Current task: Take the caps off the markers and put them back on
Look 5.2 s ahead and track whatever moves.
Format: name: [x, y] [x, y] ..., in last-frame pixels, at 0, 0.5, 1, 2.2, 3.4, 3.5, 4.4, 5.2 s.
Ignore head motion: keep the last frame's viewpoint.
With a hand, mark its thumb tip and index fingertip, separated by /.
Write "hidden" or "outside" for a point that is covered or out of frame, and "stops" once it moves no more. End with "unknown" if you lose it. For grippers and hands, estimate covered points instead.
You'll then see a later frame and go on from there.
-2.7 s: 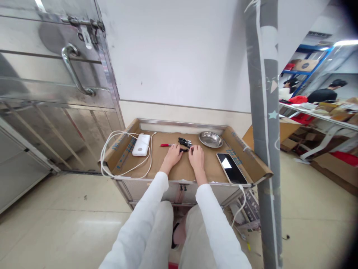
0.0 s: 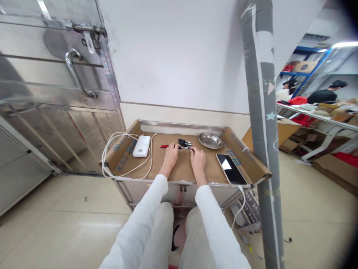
black-capped marker: [180, 149] [175, 148] [168, 147] stops
black-capped marker: [185, 145] [185, 145] [186, 146] [184, 152] stops
left hand: [174, 150]/[180, 147] [181, 150]/[182, 147] [169, 147]/[171, 147] [178, 151]/[180, 152] [179, 151]/[182, 150] stops
right hand: [193, 150]/[191, 149] [187, 154]/[185, 141] [191, 152]/[187, 147] [188, 153]/[187, 152] stops

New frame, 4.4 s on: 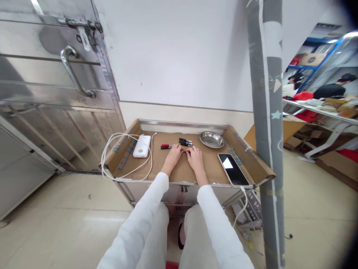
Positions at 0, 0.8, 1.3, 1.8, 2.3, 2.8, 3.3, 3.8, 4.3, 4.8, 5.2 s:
black-capped marker: [184, 150] [184, 152] [190, 147] [186, 150] [177, 150] [167, 150] stops
left hand: [183, 151]/[184, 152] [183, 152]/[184, 152] [186, 150]/[191, 146] [183, 152]/[183, 150] [179, 151]/[180, 148] [169, 152]/[171, 150] [182, 153]/[185, 153] [182, 152]/[186, 149] [189, 151]/[191, 148] [184, 152]/[186, 153] [182, 151]/[185, 151]
right hand: [188, 152]/[187, 152] [187, 153]/[186, 152] [195, 148]/[192, 148] [194, 149]/[192, 149] [185, 155]/[182, 142] [190, 151]/[187, 145] [190, 151]/[188, 146] [192, 151]/[190, 144] [193, 150]/[190, 146] [192, 151]/[191, 149] [190, 151]/[190, 149]

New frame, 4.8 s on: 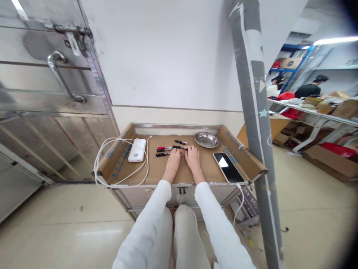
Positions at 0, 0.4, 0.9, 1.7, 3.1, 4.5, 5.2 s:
black-capped marker: [180, 147] [180, 148] [179, 148] [183, 151] [163, 153] stops
black-capped marker: [181, 142] [181, 142] [181, 142] [181, 142] [180, 142] [180, 142] [183, 149]
left hand: [180, 154]/[181, 154] [178, 153]/[181, 153] [178, 153]/[181, 153] [183, 154]/[183, 152] [167, 154]/[167, 151] [180, 147]/[180, 147] [184, 157]/[183, 156]
right hand: [188, 152]/[186, 150] [185, 152]/[186, 150] [185, 153]/[184, 153] [189, 150]/[188, 151] [184, 150]/[181, 144] [183, 147]/[183, 148] [186, 149]/[184, 148]

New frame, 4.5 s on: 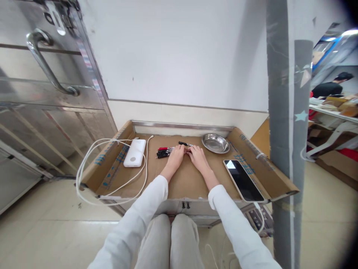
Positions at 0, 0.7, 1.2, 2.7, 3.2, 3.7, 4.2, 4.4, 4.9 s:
black-capped marker: [185, 145] [188, 155] [181, 158] [165, 164] [165, 163] [170, 160] [182, 153] [183, 152] [177, 150]
left hand: [184, 151]/[185, 151] [189, 163]/[188, 162] [179, 160]/[180, 158] [178, 164]/[182, 166] [178, 164]/[182, 166] [173, 165]/[172, 161] [184, 155]/[183, 152] [183, 154]/[183, 150] [175, 151]/[177, 148]
right hand: [189, 152]/[188, 151] [192, 155]/[190, 153] [187, 160]/[184, 158] [191, 162]/[186, 158] [191, 162]/[187, 158] [189, 163]/[182, 157] [187, 158]/[185, 155] stops

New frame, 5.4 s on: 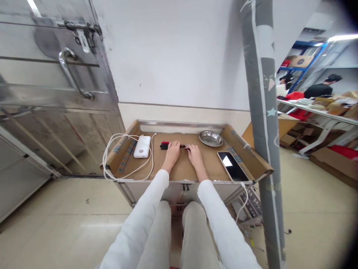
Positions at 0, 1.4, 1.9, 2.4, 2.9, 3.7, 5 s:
black-capped marker: [165, 149] [165, 149] [165, 149] [167, 146] [169, 148] [182, 145] [182, 147]
left hand: [178, 147]/[182, 146] [180, 148]/[181, 149] [181, 147]/[181, 149] [165, 151]/[167, 146] [168, 153]/[167, 152] [182, 147]/[181, 143] [178, 149]/[181, 149]

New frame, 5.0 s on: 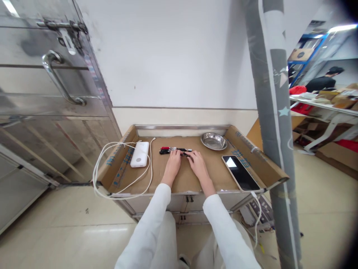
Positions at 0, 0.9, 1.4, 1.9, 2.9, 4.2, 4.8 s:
black-capped marker: [166, 152] [166, 152] [166, 152] [167, 153] [181, 153] [184, 156] [185, 156]
left hand: [179, 156]/[183, 155] [180, 154]/[181, 155] [168, 157]/[169, 152] [168, 155]/[167, 154] [178, 152]/[177, 149] [182, 158]/[183, 158] [180, 158]/[182, 158]

